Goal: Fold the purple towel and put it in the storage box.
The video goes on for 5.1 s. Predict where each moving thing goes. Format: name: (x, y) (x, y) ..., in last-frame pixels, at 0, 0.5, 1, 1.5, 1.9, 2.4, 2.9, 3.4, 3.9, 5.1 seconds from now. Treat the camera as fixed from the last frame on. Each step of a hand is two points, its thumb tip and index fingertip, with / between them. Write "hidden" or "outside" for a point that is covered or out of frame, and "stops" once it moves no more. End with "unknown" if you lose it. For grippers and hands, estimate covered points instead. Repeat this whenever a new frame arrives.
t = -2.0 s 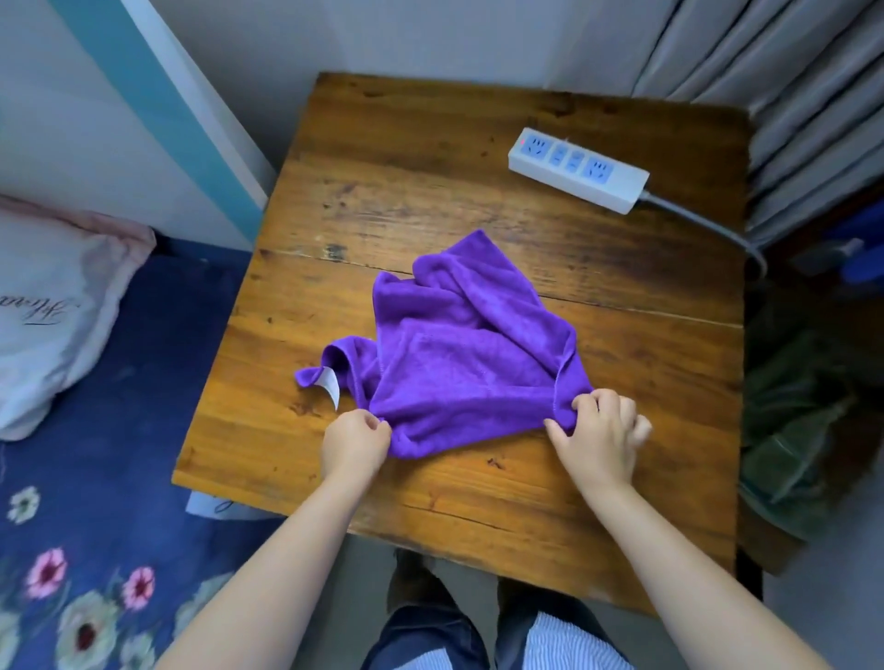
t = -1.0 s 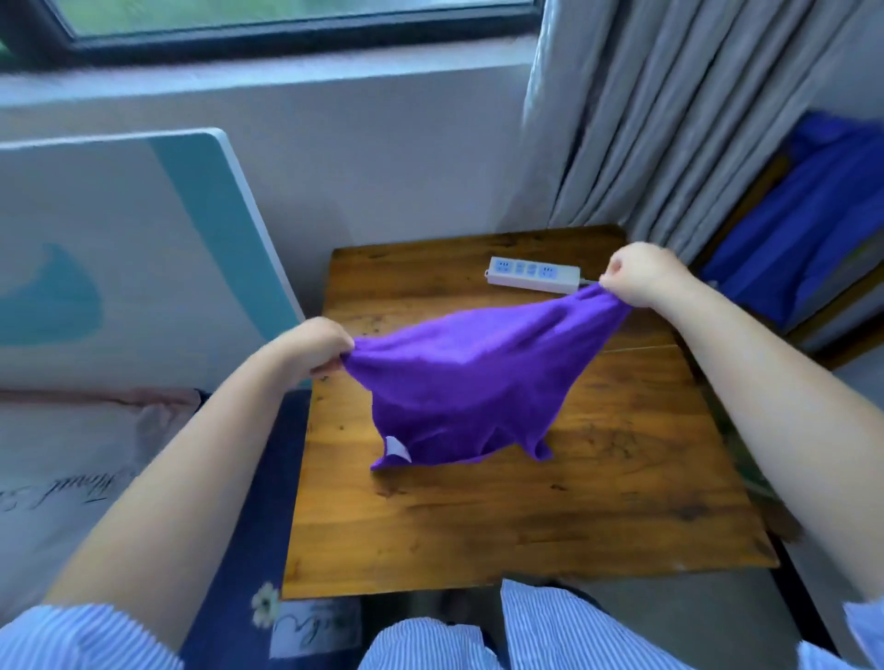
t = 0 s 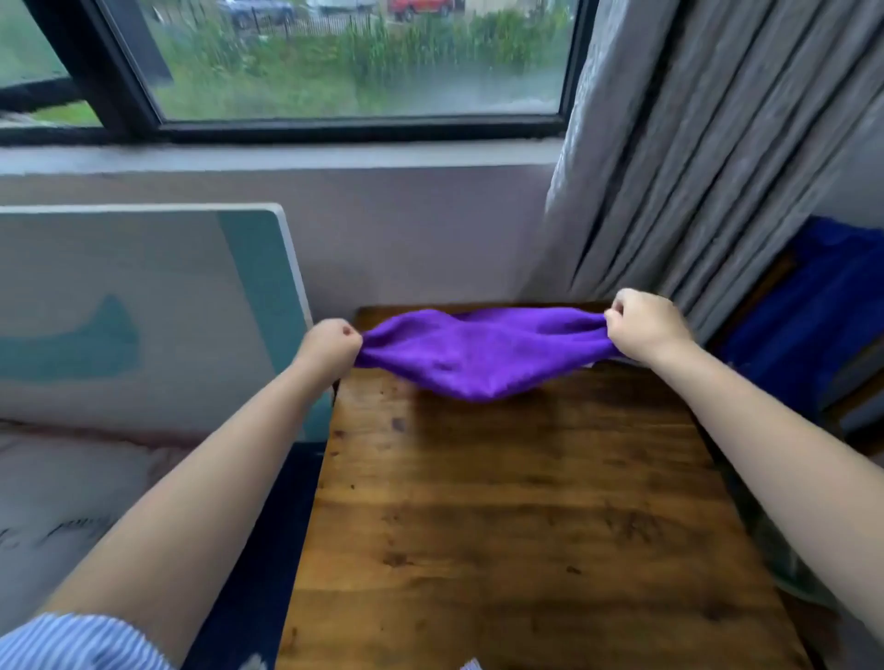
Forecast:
purple towel: (481, 351) (495, 522) (495, 541) (495, 521) (496, 516) (489, 524) (483, 528) (481, 519) (483, 520) (470, 356)
left hand: (357, 334)/(363, 351) (367, 619)/(363, 635) (394, 536)/(388, 537) (436, 420)/(436, 415) (423, 428)/(421, 432) (381, 462)/(378, 458) (383, 437)/(380, 438) (384, 444)/(386, 447) (383, 438)/(376, 442) (328, 321)/(323, 325)
right hand: (611, 308)/(614, 315) (631, 602)/(634, 619) (607, 539)/(611, 548) (562, 427)/(565, 412) (560, 431)/(557, 435) (539, 420)/(536, 425) (546, 422)/(546, 427) (544, 433)/(543, 439) (550, 444)/(551, 442) (599, 291)/(589, 296)

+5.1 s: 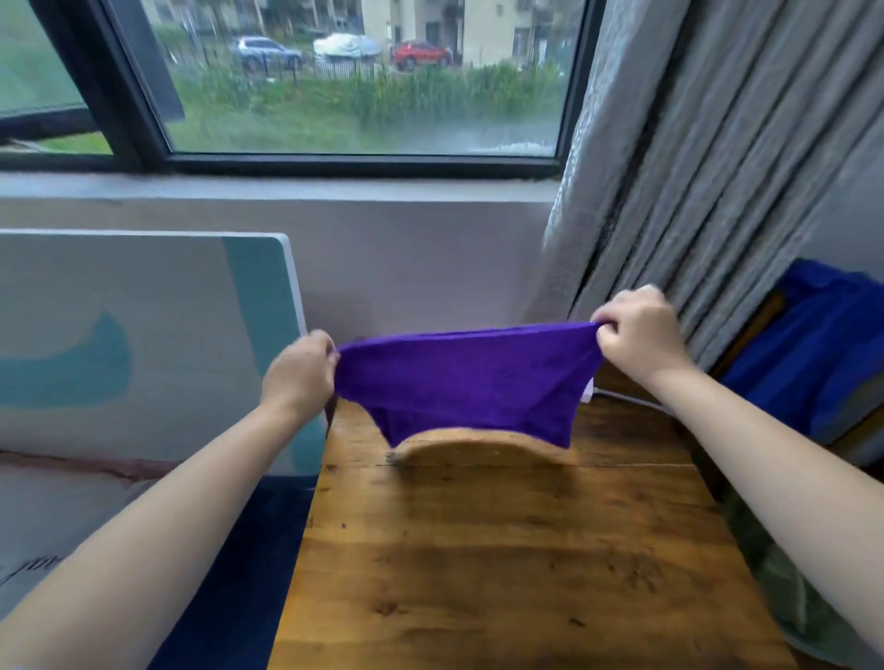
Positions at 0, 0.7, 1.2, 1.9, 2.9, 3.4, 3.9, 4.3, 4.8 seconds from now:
purple towel: (472, 383) (470, 451) (455, 357) (473, 566) (468, 532) stops
left hand: (329, 344)/(324, 349) (333, 338)/(323, 343) (331, 321)/(328, 322) (349, 617)/(342, 619) (356, 481)/(359, 485) (361, 485)/(351, 488) (425, 564)/(406, 555) (417, 551)/(394, 562) (421, 552)/(403, 547)
right hand: (602, 320)/(590, 325) (606, 331)/(598, 333) (607, 334)/(599, 338) (627, 616)/(618, 615) (554, 460)/(549, 461) (548, 462)/(554, 458) (475, 558)/(475, 527) (515, 534)/(527, 534) (549, 537)/(565, 516)

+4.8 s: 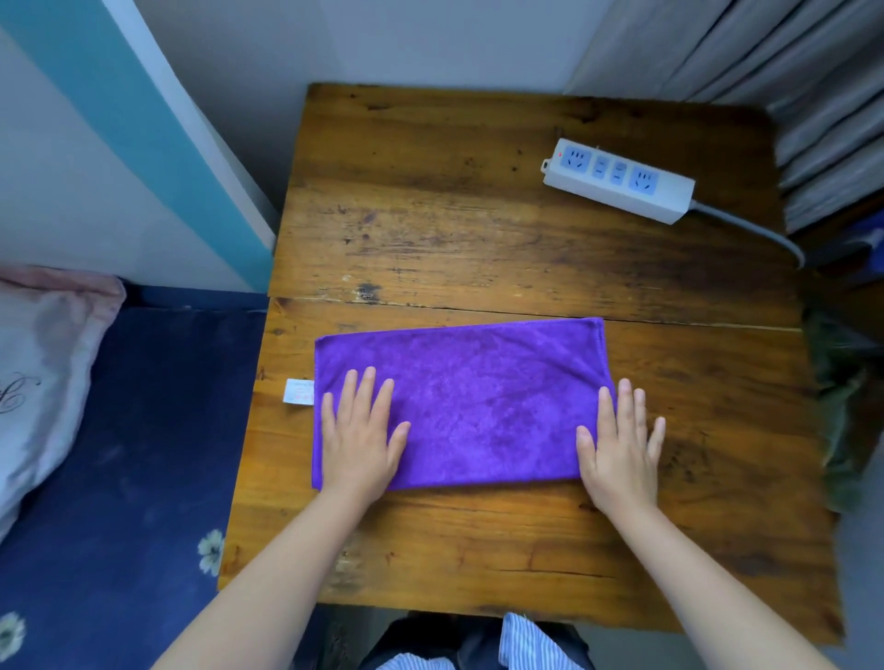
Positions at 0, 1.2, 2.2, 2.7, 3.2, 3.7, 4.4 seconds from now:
purple towel: (463, 403) (463, 403) (503, 423) (417, 423) (389, 400) (383, 401) (382, 407)
left hand: (404, 426)/(385, 406) (483, 386)/(482, 345) (553, 337)/(561, 326) (425, 325)/(457, 290) (299, 333)/(328, 314) (326, 424)/(315, 408) (304, 446)/(302, 406)
right hand: (580, 429)/(602, 388) (587, 423)/(606, 415) (609, 471)/(640, 482) (491, 483)/(510, 479) (343, 483)/(341, 452) (436, 499)/(418, 442) (425, 501)/(426, 455)

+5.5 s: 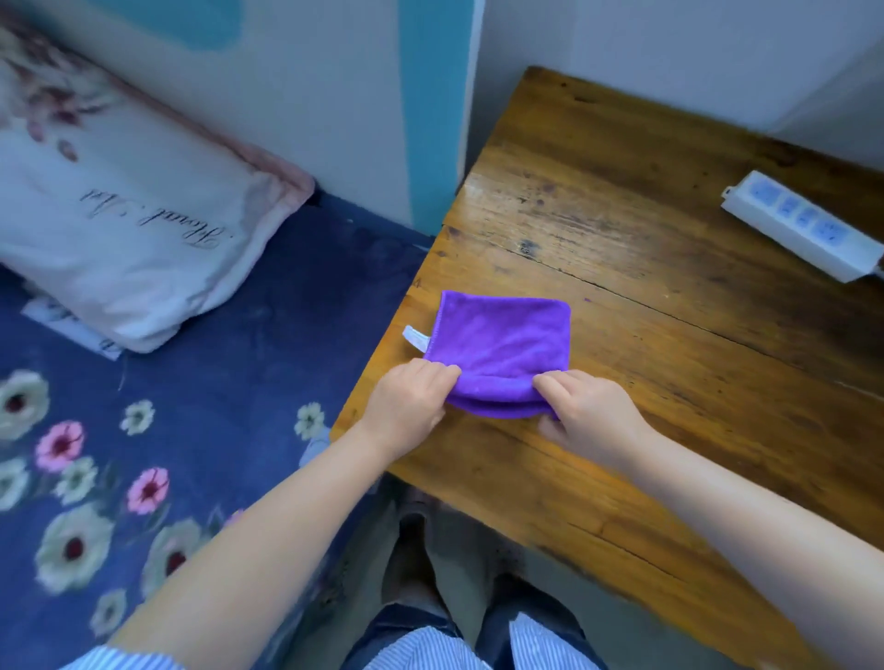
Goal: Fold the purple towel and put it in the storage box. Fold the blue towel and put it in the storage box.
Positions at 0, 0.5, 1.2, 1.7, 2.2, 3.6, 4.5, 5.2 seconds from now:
purple towel: (500, 352) (196, 598) outside outside outside outside outside hidden
left hand: (436, 394)/(452, 371) (115, 621)/(127, 548) outside outside outside outside outside outside
right hand: (550, 409)/(544, 400) (289, 530)/(245, 511) outside outside outside outside outside outside

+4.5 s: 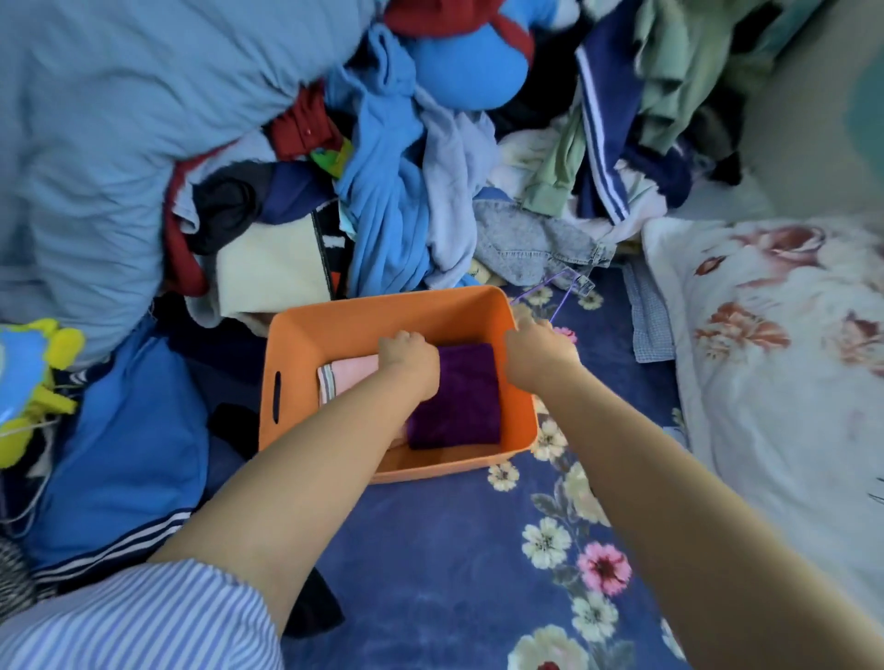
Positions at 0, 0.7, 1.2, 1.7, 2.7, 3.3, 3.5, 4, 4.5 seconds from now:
left hand: (427, 367)/(423, 350) outside unknown

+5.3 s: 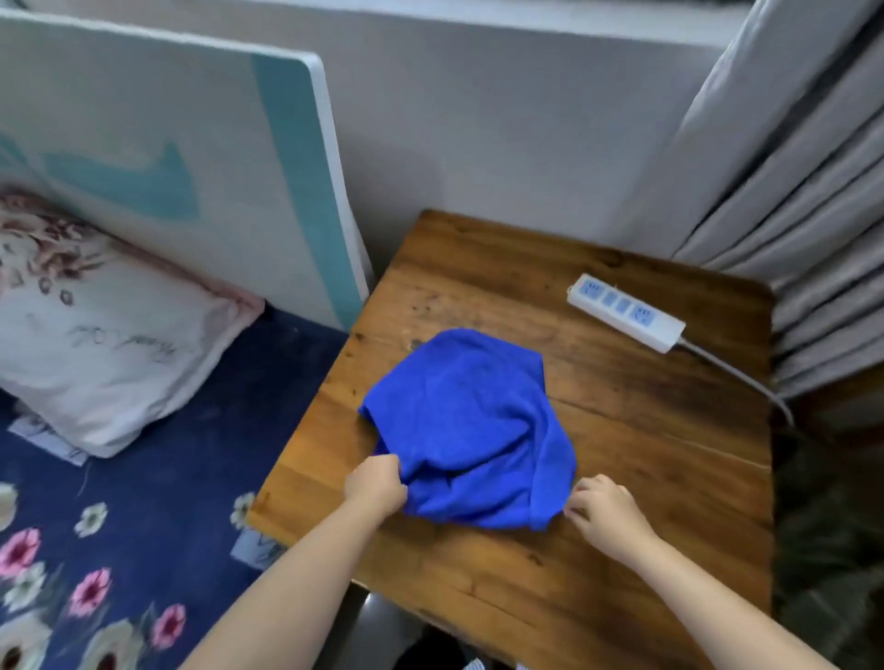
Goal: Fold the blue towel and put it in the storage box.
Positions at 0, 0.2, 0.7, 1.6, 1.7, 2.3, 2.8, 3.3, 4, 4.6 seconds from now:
blue towel: (470, 428) (468, 429) (462, 433) (455, 437) (450, 477) (454, 481) (459, 482) (459, 475) (465, 486) (461, 449)
left hand: (401, 478)/(399, 477) (408, 460)/(382, 459) (384, 417)/(379, 426) (353, 401)/(336, 409) (344, 449)/(322, 460) (387, 370)/(389, 376) (402, 359)/(406, 355) (422, 348)/(422, 355) (386, 405)/(386, 419) (384, 369)/(387, 375)
right hand: (563, 516)/(560, 517) (545, 470)/(558, 462) (549, 450)/(549, 455) (562, 547)/(560, 554) (542, 595)/(555, 610) (538, 412)/(537, 409) (536, 389)/(531, 391) (572, 403)/(572, 414) (532, 379)/(531, 385) (554, 461)/(546, 462)

